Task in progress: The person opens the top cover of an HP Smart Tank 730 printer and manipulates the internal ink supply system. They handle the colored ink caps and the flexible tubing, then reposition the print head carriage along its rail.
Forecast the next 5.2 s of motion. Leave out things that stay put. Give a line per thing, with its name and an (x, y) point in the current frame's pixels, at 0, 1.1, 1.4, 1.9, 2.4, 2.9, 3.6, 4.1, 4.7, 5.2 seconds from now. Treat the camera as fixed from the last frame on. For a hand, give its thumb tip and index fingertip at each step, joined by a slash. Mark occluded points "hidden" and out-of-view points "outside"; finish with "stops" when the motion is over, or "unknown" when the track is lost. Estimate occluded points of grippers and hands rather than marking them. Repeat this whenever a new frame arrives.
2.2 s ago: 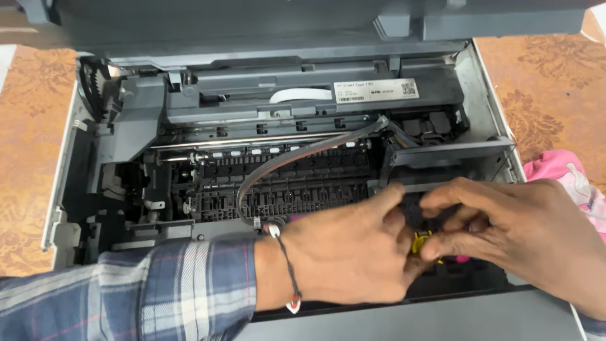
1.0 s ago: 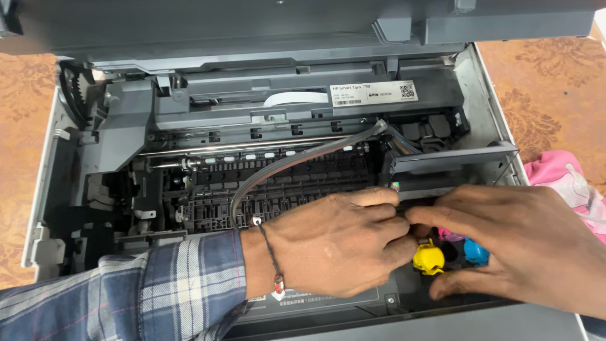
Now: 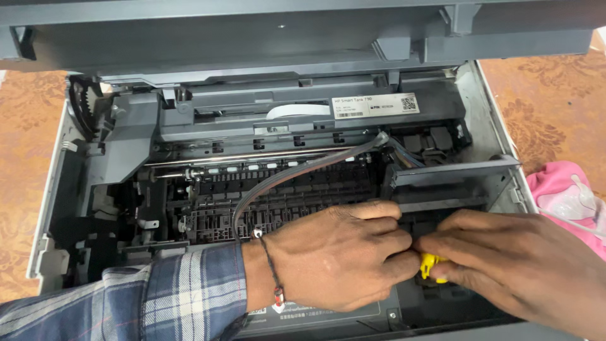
yellow ink cap: (432, 266) (434, 256) (436, 262) (435, 251) (433, 248) (434, 247) (433, 267) (432, 266) (435, 272) (435, 258)
left hand: (382, 286)/(390, 270) (387, 288)/(394, 272) (386, 291)/(397, 272) (390, 290)/(395, 273) (387, 290)/(395, 273) (384, 291)/(397, 274) (382, 294)/(395, 278) (384, 297)/(401, 271) (398, 302)/(433, 279) (387, 302)/(414, 282)
right hand: (440, 280)/(425, 244) (441, 278)/(419, 219) (445, 278)/(422, 224) (444, 285)/(418, 225) (444, 286)/(416, 223) (440, 284)/(413, 220) (451, 302)/(425, 240) (441, 285)/(426, 249) (440, 262)/(419, 231) (456, 252)/(417, 215)

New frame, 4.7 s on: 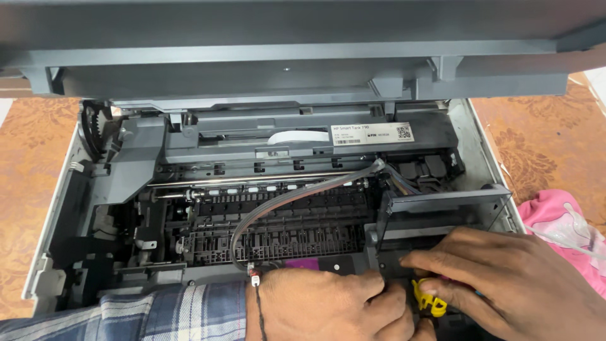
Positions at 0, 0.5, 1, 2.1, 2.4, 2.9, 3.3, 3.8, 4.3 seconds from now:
yellow ink cap: (429, 300) (428, 287) (427, 302) (426, 284) (432, 293) (430, 292) (428, 298) (431, 295) (429, 286)
cyan ink cap: (475, 296) (475, 296) (475, 296) (475, 296) (496, 302) (483, 291) (489, 294) stops
left hand: (391, 333)/(425, 311) (381, 334)/(407, 314) (383, 299)/(397, 269) (388, 308)/(396, 278) (390, 312)/(406, 279) (385, 311)/(406, 277) (381, 316)/(411, 279) (384, 311)/(411, 274) (386, 309)/(407, 267)
right hand: (433, 290)/(413, 258) (449, 280)/(410, 242) (434, 304)/(412, 247) (446, 291)/(415, 247) (473, 324)/(423, 263) (467, 319)/(416, 264) (463, 320)/(419, 260) (461, 322)/(414, 244) (481, 325)/(440, 258)

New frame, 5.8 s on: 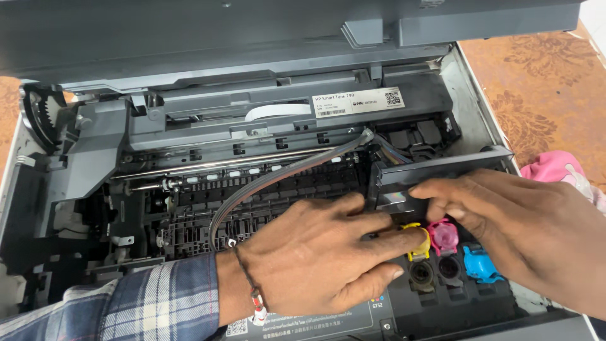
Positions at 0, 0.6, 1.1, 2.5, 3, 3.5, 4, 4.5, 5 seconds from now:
yellow ink cap: (416, 242) (420, 248) (428, 261) (428, 261) (428, 261) (428, 257) (424, 275) (425, 264) (428, 273)
left hand: (389, 277)/(418, 238) (392, 266)/(432, 237) (388, 271)/(404, 242) (388, 276)/(397, 242) (386, 276)/(401, 231) (386, 277)/(392, 236) (386, 281)/(385, 243) (381, 279)/(395, 235) (398, 309)/(416, 257)
right hand: (456, 216)/(424, 185) (482, 233)/(423, 193) (451, 226)/(415, 186) (448, 231)/(402, 188) (446, 249)/(412, 212) (435, 247)/(411, 215) (443, 269)/(414, 241) (439, 252)/(413, 228) (450, 238)/(413, 199)

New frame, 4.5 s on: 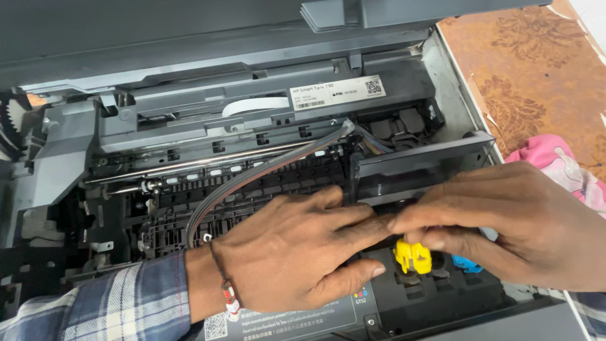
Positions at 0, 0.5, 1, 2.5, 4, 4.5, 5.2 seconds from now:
magenta ink cap: hidden (427, 229) (432, 228) (440, 261) (434, 256) (448, 253) (448, 253)
cyan ink cap: (466, 263) (466, 263) (466, 263) (470, 240) hidden (475, 253) (475, 253)
translucent ink tank cover: (425, 164) (425, 164) (425, 164) (425, 164) (425, 164) (465, 191) (445, 258)
left hand: (369, 274)/(383, 228) (386, 304)/(405, 250) (381, 318)/(406, 262) (358, 293)/(409, 261) (383, 282)/(419, 255) (418, 265)/(485, 222) (373, 300)/(417, 293)
right hand: (427, 245)/(401, 221) (441, 230)/(401, 192) (447, 224)/(408, 185) (484, 313)/(467, 285) (488, 321)/(442, 275) (555, 308)/(555, 187) (579, 271)/(499, 262)

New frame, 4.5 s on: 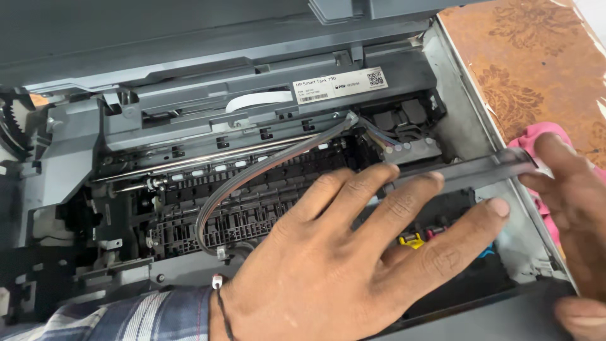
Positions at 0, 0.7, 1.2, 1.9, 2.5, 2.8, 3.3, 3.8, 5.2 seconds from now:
translucent ink tank cover: (459, 180) (438, 248) stops
flexible gray ink tubing: (258, 168) (258, 168) (250, 171) (240, 174) (248, 171) (248, 172) (253, 170) (252, 170) (269, 188)
left hand: (414, 258)/(481, 212) (370, 293)/(414, 284) (291, 214)/(322, 156) (246, 190)/(248, 160) (250, 188)/(249, 158) (254, 189)/(255, 157) (256, 188)/(261, 149) (254, 187)/(258, 153) (264, 201)/(270, 168)
right hand: (549, 293)/(547, 173) (571, 255)/(492, 249) (426, 231)/(394, 178) (391, 114)/(383, 105) (410, 112)/(384, 97) (417, 111)/(398, 98) (406, 121)/(399, 100) (417, 131)/(415, 117) (419, 142)/(402, 119)

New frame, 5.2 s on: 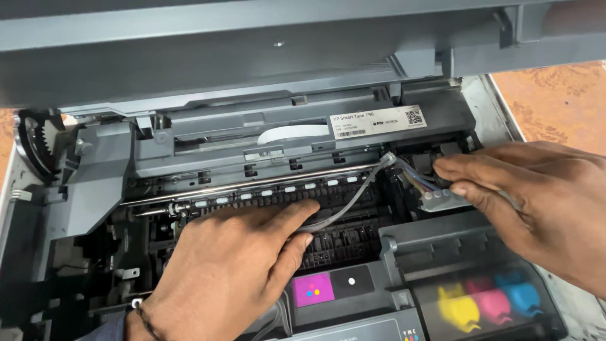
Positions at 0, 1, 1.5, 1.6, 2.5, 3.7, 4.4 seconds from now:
flexible gray ink tubing: (308, 227) (296, 209) (304, 217) (312, 218) (277, 222) (274, 207) (283, 211)
left hand: (304, 241)/(308, 205) (288, 224)/(295, 196) (304, 229)/(296, 216) (308, 233)/(298, 221) (264, 213)/(264, 198) (260, 174)/(253, 222) (276, 199)/(270, 233)
right hand: (462, 187)/(444, 162) (438, 216)/(429, 158) (431, 212)/(418, 152) (436, 205)/(411, 159) (368, 202)/(338, 187) (296, 149)/(325, 196) (294, 170)/(309, 215)

